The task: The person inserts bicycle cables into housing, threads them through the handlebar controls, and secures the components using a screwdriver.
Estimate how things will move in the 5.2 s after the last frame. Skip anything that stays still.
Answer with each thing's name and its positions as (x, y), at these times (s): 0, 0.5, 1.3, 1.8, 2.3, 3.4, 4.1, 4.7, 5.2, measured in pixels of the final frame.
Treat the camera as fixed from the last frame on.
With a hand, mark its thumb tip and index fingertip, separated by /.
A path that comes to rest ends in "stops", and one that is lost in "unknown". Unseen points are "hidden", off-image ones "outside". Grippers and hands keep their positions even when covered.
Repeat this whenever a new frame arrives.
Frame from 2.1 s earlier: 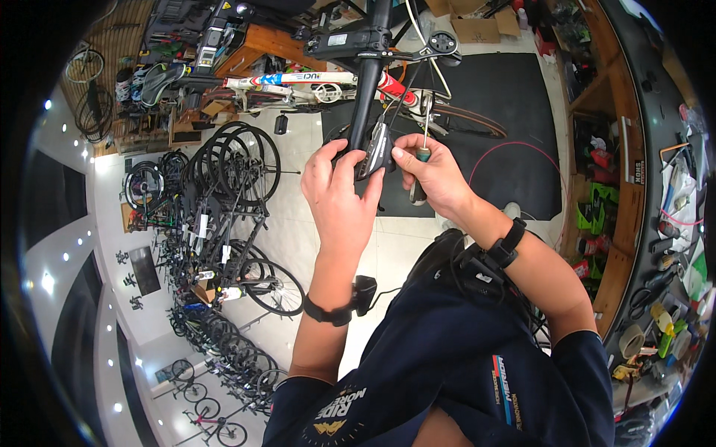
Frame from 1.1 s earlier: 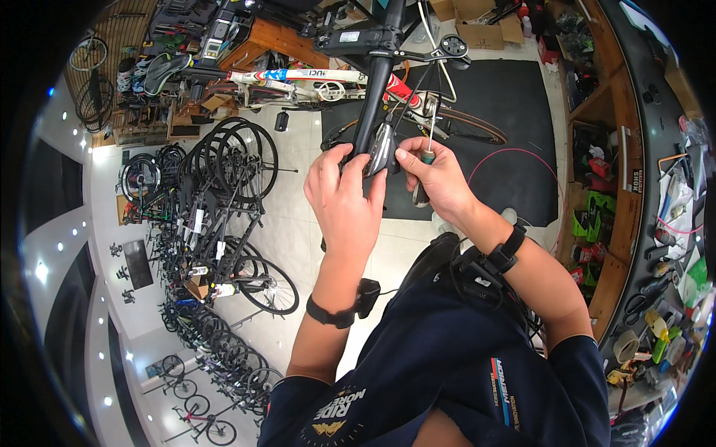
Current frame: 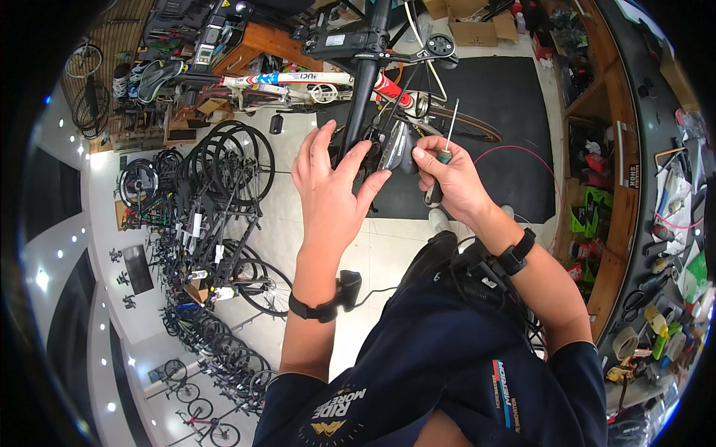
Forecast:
green-handled screwdriver: hidden hidden (436, 156) hidden hidden (412, 162) (410, 163) (409, 157) (409, 153)
silver and black shifter cover: hidden hidden (390, 149) hidden hidden (368, 155) (365, 156) (364, 152) (362, 149)
left hand: (386, 174)/(366, 147) (368, 188)/(368, 149) (359, 199)/(366, 154) (357, 198)/(365, 156) (356, 198)/(365, 153) (359, 185)/(345, 147) (358, 181)/(356, 149) (368, 171)/(344, 142) (369, 168)/(349, 154)

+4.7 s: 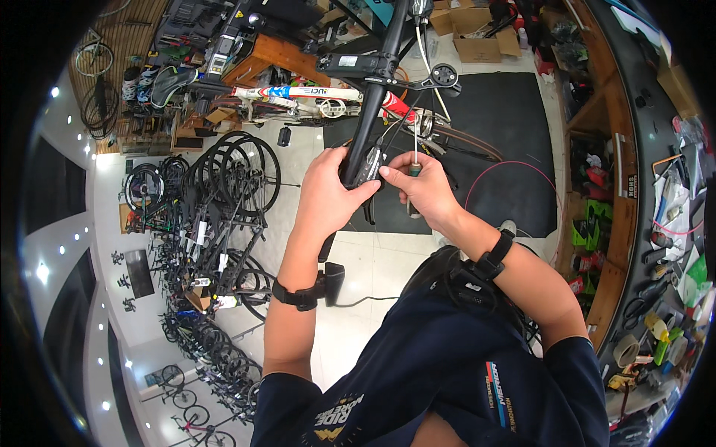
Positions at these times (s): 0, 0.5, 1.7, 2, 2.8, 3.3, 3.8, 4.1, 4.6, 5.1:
green-handled screwdriver: (415, 171) (415, 168) (488, 200) (513, 212) (505, 256) (487, 267) (480, 256) (474, 256) (467, 249) (484, 261)
silver and black shifter cover: (373, 165) (371, 162) hidden hidden (372, 136) (370, 145) (379, 150) (377, 152) (360, 145) (361, 149)
left hand: (376, 183)/(354, 155) (377, 181)/(358, 167) (375, 137)/(384, 110) (381, 135)/(388, 109) (371, 158)/(369, 107) (375, 168)/(357, 125) (379, 172)/(359, 126) (378, 173)/(357, 130) (371, 167)/(360, 125) (364, 165)/(354, 124)
right hand: (381, 169)/(391, 171) (383, 170)/(392, 170) (485, 186)/(485, 173) (505, 236)/(517, 219) (505, 279)/(513, 257) (493, 287)/(499, 261) (481, 274)/(488, 249) (476, 273)/(483, 246) (474, 271)/(485, 255) (485, 277)/(492, 260)

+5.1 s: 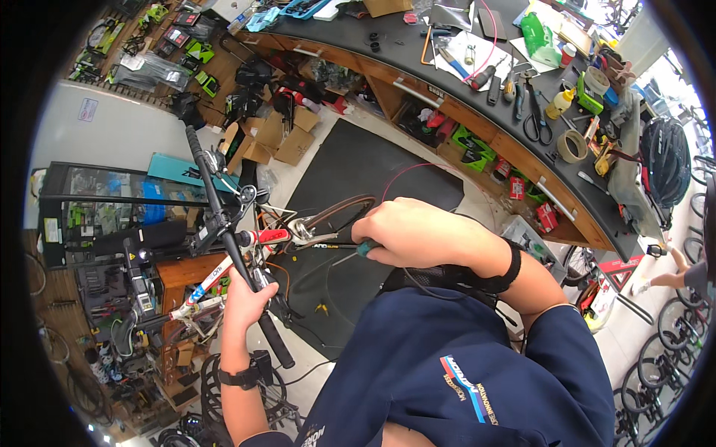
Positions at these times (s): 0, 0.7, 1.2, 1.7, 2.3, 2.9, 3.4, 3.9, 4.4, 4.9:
green-handled screwdriver: (364, 248) (399, 136) (392, 127) (380, 123) (379, 127) (157, 22) (151, 22) (183, 2) (382, 138) (386, 129)
left hand: (273, 286)/(246, 268) (283, 287)/(252, 259) (289, 282)/(261, 264) (288, 283)/(264, 261) (289, 281)/(265, 260) (287, 279)/(256, 255) (286, 282)/(257, 262) (278, 281)/(257, 249) (278, 276)/(255, 259) (284, 289)/(253, 272)
right hand: (377, 254)/(368, 242) (400, 140)/(404, 129) (395, 133)/(400, 123) (383, 129)/(388, 121) (376, 128)/(382, 119) (164, 34)/(168, 14) (158, 32)/(161, 10) (182, 39)/(182, 30) (377, 142)/(387, 135) (379, 135)/(386, 126)

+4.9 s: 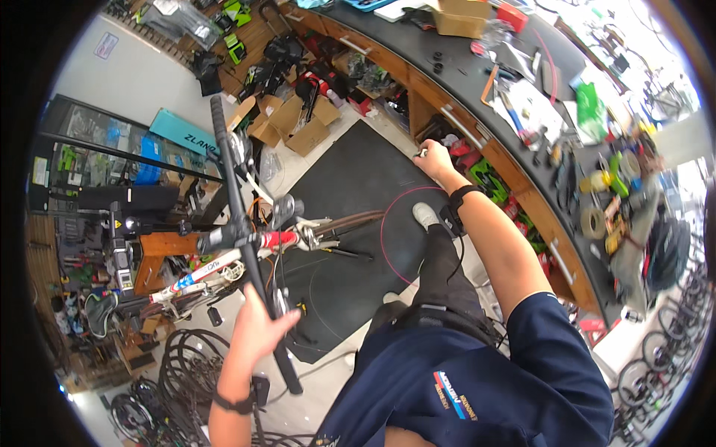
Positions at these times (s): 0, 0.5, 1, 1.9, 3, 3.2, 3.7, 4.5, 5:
green-handled screwdriver: (422, 153) (397, 123) (403, 116) hidden outside outside (285, 277) (309, 310) (310, 311)
silver and black shifter cover: (281, 303) hidden hidden hidden hidden hidden (275, 303) (268, 307) (264, 304)
black bicycle handlebar: (244, 236) hidden hidden (259, 239) hidden hidden (247, 234) (241, 243) (239, 241)
left hand: (297, 315)/(261, 288) (292, 329)/(256, 307) (270, 298)/(243, 285) (289, 322)/(254, 308) (284, 316)/(254, 305) (283, 330)/(250, 318) (281, 318)/(257, 305) (279, 322)/(256, 314) (277, 318)/(257, 308)
right hand: (413, 158)/(422, 150) (393, 126)/(397, 122) (396, 112)/(397, 112) (142, 10)/(131, 12) outside outside (294, 274)/(282, 258) (331, 316)/(318, 310) (328, 317)/(318, 309)

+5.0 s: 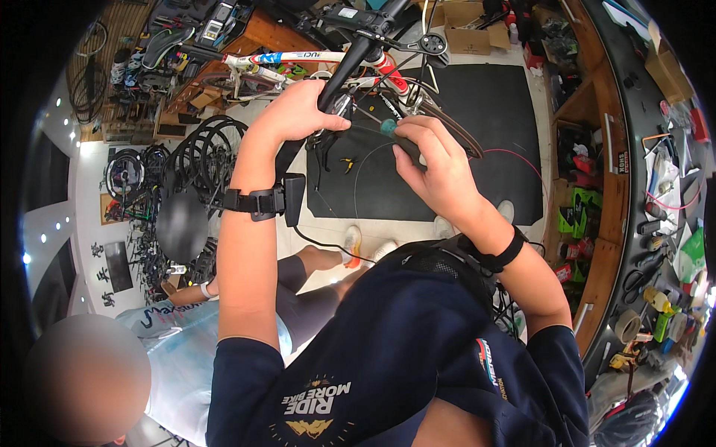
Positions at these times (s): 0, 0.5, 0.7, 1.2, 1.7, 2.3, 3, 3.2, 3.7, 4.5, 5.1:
green-handled screwdriver: (389, 129) (383, 136) (386, 135) (390, 138) (383, 138) (381, 141) (374, 126) (390, 113) (386, 122) (381, 137) (380, 160)
silver and black shifter cover: (340, 105) (341, 105) (342, 107) (346, 106) (343, 116) (341, 114) (325, 114) (333, 107) (338, 109) (345, 113) (340, 116)
black bicycle handlebar: (368, 36) (370, 36) (371, 36) (374, 33) (372, 41) (376, 35) (351, 44) (364, 35) (357, 39) (375, 39) (375, 35)
left hand: (341, 125)/(329, 105) (342, 127)/(328, 107) (340, 126)/(327, 105) (344, 124)/(331, 88) (341, 140)/(324, 94) (341, 140)/(324, 94) (330, 138)/(327, 80) (337, 130)/(330, 77) (330, 133)/(335, 77) (344, 133)/(334, 87) (327, 137)/(328, 90)
right hand: (398, 151)/(401, 131) (400, 166)/(392, 145) (405, 172)/(390, 152) (395, 163)/(409, 147) (385, 159)/(396, 138) (380, 161)/(394, 132) (365, 154)/(373, 143) (366, 143)/(381, 130) (367, 152)/(371, 138) (386, 161)/(394, 142) (390, 178)/(389, 157)

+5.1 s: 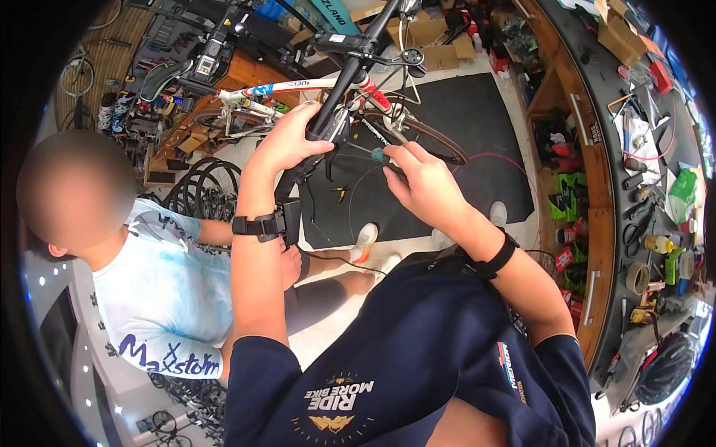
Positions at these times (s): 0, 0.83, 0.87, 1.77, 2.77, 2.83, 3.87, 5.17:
left hand: (327, 147)/(323, 106) (331, 141)/(324, 110) (331, 141)/(324, 110) (331, 141)/(326, 111) (335, 144)/(330, 106) (335, 145)/(330, 103) (335, 144)/(340, 114) (333, 142)/(343, 123)

